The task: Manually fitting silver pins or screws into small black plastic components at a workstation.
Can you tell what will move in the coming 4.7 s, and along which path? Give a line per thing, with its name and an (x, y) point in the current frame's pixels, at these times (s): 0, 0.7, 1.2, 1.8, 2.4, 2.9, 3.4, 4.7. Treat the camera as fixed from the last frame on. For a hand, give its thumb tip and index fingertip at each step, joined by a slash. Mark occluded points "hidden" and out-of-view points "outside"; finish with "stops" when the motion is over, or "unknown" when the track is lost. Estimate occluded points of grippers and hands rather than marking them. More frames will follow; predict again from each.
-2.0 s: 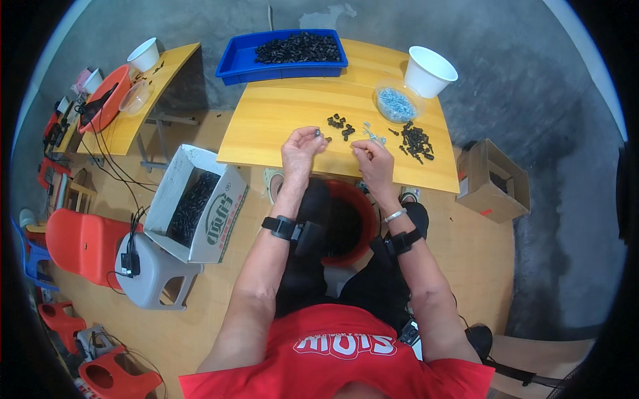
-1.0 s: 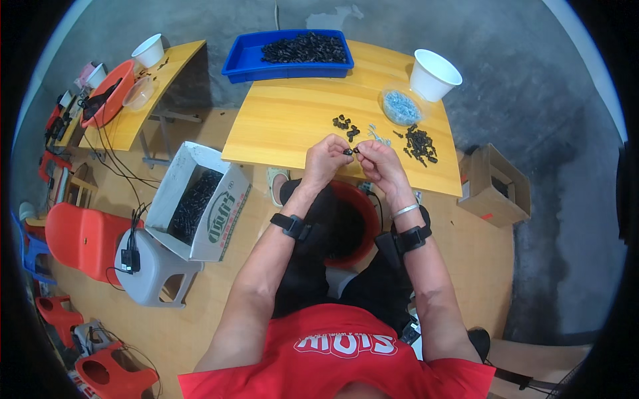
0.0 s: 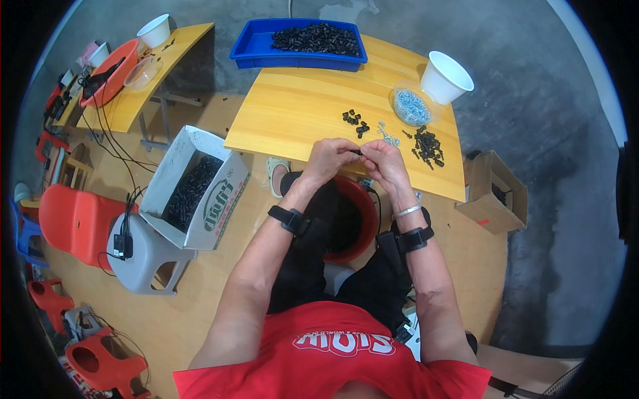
black plastic socket piece: (354, 152) (354, 152) (357, 153) (358, 154) (352, 151) (365, 182) hidden hidden
black plastic socket piece: hidden hidden hidden hidden hidden (360, 135) (359, 133) (360, 149)
left hand: (355, 156)/(356, 150) (353, 155)/(356, 152) (354, 155)/(356, 153) (354, 156)/(357, 156) (354, 156)/(357, 156) (364, 189)/(367, 179) (358, 138)/(363, 127) (356, 148)/(360, 143)
right hand: (362, 147)/(363, 150) (360, 147)/(360, 151) (362, 147)/(362, 152) (364, 149)/(364, 155) (356, 150)/(360, 152) (380, 158)/(385, 162) (394, 152)/(397, 155) (387, 154)/(386, 156)

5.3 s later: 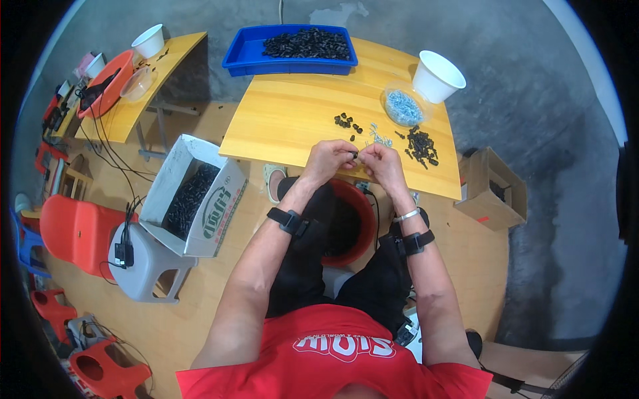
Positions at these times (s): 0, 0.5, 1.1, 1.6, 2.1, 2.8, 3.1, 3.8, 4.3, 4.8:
black plastic socket piece: (354, 156) (345, 139) (345, 141) (350, 147) (351, 150) (350, 154) (357, 177) hidden hidden hidden
black plastic plug piece: (352, 138) (352, 138) (356, 147) (357, 149) (355, 151) (352, 155) hidden hidden hidden hidden
left hand: (350, 155)/(356, 151) (344, 143)/(348, 138) (342, 142)/(347, 136) (344, 146)/(351, 142) (346, 148)/(352, 146) (347, 152)/(352, 152) (354, 173)/(360, 167) (344, 135)/(344, 114) (320, 102)/(320, 89) (310, 57)/(306, 47)
right hand: (359, 155)/(361, 158) (362, 140)/(363, 137) (359, 145)/(361, 145) (360, 147)/(361, 146) (358, 149)/(359, 148) (354, 153)/(360, 153) (386, 148)/(385, 154) (385, 154)/(387, 157) (383, 155)/(386, 159) (382, 164)/(384, 168)

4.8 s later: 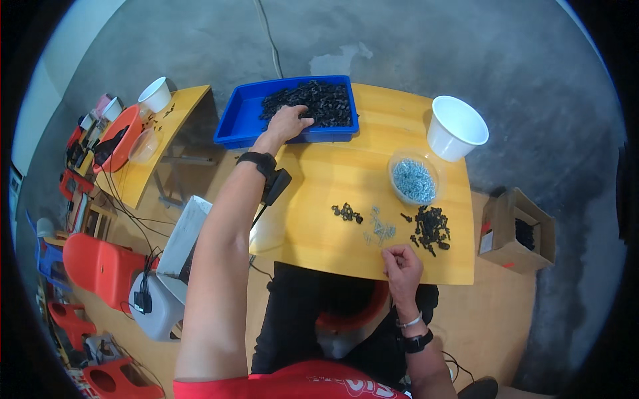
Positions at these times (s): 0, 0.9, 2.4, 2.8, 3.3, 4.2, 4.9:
handful of black plastic parts: (303, 113) (310, 106) (323, 201) (324, 201) (321, 204) (326, 213) (324, 214)
left hand: (310, 120)/(305, 107) (316, 113)/(312, 108) (327, 203)/(329, 197) (329, 207)/(334, 193) (312, 189)/(315, 183) (335, 191)/(338, 186) (335, 193)/(337, 191)

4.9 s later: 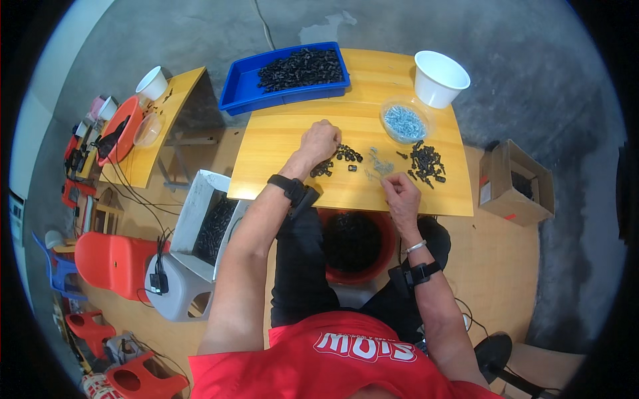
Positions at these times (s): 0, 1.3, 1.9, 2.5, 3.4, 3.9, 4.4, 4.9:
handful of black plastic parts: (326, 163) (340, 149) (321, 150) stops
black plastic socket piece: (352, 168) (352, 168) (352, 168) (352, 168) (352, 168) (353, 168) (350, 186) (345, 183)
small silver screw: hidden hidden hidden hidden hidden (371, 176) (368, 179) (354, 185)
left hand: (334, 143)/(335, 141) (344, 154)/(347, 145) (331, 177)/(325, 154) (328, 177)/(326, 164) (339, 182)/(335, 164) (352, 172)/(352, 161) (351, 188)/(347, 179) (342, 182)/(344, 175)
right hand: (384, 182)/(387, 185) (379, 185)/(383, 186) (382, 184)/(386, 184) (406, 183)/(407, 181) (369, 181)/(371, 180) (374, 180)/(376, 178) (371, 179)/(370, 181) (360, 185)/(357, 186)

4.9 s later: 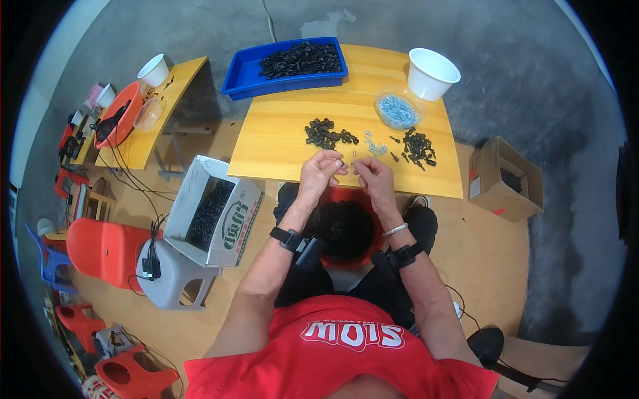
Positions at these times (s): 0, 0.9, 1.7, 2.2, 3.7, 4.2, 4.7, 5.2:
black plastic socket piece: (341, 163) (335, 161) (319, 160) (336, 161) (332, 168) (336, 169) (335, 164) (343, 168)
small silver screw: (350, 165) (337, 160) hidden hidden hidden hidden hidden hidden
black plastic plug piece: hidden hidden (340, 150) (342, 164) (335, 171) (338, 172) hidden hidden
left hand: (339, 162)/(341, 156) (331, 159)/(335, 156) (314, 159)/(319, 154) (330, 157)/(338, 155) (329, 161)/(334, 164) (333, 163)/(336, 166) (335, 166)/(339, 164) (341, 172)/(346, 161)
right hand: (356, 165)/(353, 165) (340, 159)/(341, 161) (342, 153)/(345, 154) (347, 163)/(346, 165) (338, 167)/(340, 167) (341, 169)/(343, 170) (338, 171)/(344, 171) (347, 174)/(349, 171)

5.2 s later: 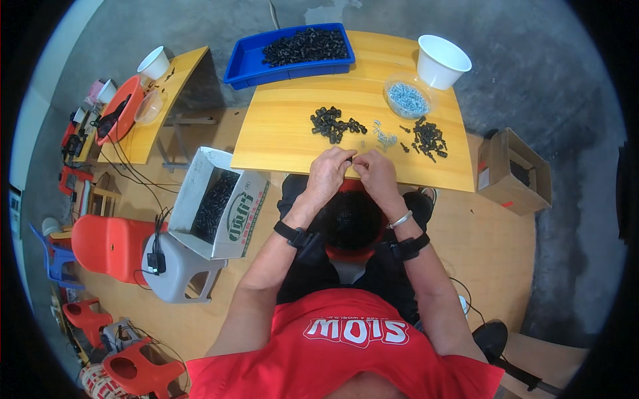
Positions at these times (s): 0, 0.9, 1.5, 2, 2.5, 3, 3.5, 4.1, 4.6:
left hand: (348, 163)/(353, 152) (345, 165)/(347, 132) (345, 163)/(348, 131) (349, 166)/(347, 152) (345, 165)/(347, 151) (331, 151)/(328, 140) (336, 148)/(332, 135) (328, 150)/(330, 140) (330, 152)/(332, 143)
right hand: (355, 164)/(357, 162) (351, 161)/(349, 156) (354, 163)/(349, 157) (352, 162)/(349, 160) (354, 162)/(351, 159) (363, 192)/(364, 186) (366, 146)/(367, 143) (346, 149)/(347, 145) (351, 153)/(352, 148)

